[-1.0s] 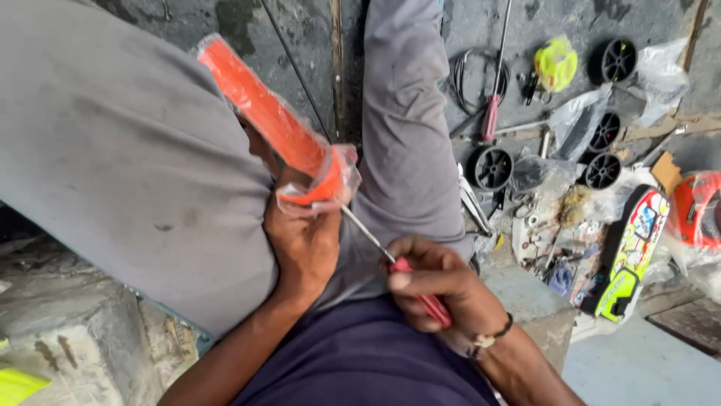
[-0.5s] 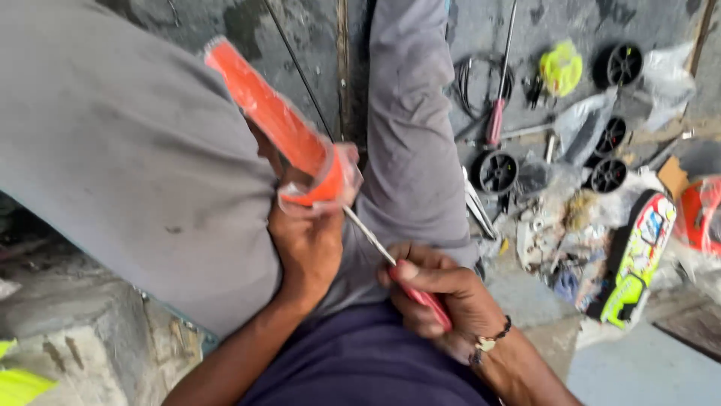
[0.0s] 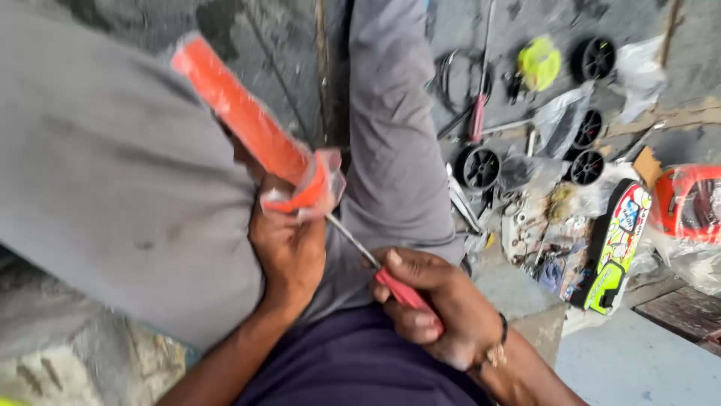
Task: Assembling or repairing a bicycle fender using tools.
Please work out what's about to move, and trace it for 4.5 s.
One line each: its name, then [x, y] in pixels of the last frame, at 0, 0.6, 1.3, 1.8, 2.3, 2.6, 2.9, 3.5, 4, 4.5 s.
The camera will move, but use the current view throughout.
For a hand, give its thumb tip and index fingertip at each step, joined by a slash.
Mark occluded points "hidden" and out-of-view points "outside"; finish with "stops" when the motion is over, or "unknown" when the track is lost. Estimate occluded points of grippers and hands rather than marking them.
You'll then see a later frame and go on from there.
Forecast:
orange fender in plastic wrap: [261, 132] [257, 119] [255, 125] [258, 120] [261, 114] [259, 117] [259, 118] [254, 121] [265, 119] [265, 115]
red-handled screwdriver: [382, 272] [381, 259] [378, 267] [365, 264] [378, 261] [373, 265] [368, 268] [374, 267] [385, 265] [386, 257]
left hand: [322, 181]/[315, 155] [315, 192]/[303, 168] [322, 194]/[310, 169] [325, 186]/[309, 179] [318, 187]/[312, 161] [318, 186]/[308, 166] [317, 190]/[300, 159] [314, 186]/[300, 161] [321, 184]/[311, 164] [323, 185]/[314, 181]
right hand: [385, 259]/[383, 269] [378, 269]/[370, 268] [365, 289]/[374, 277] [365, 281]/[374, 251] [367, 286]/[373, 266] [366, 282]/[374, 251] [364, 285]/[369, 250] [363, 286]/[369, 267] [396, 252]/[381, 252] [378, 275]/[381, 257]

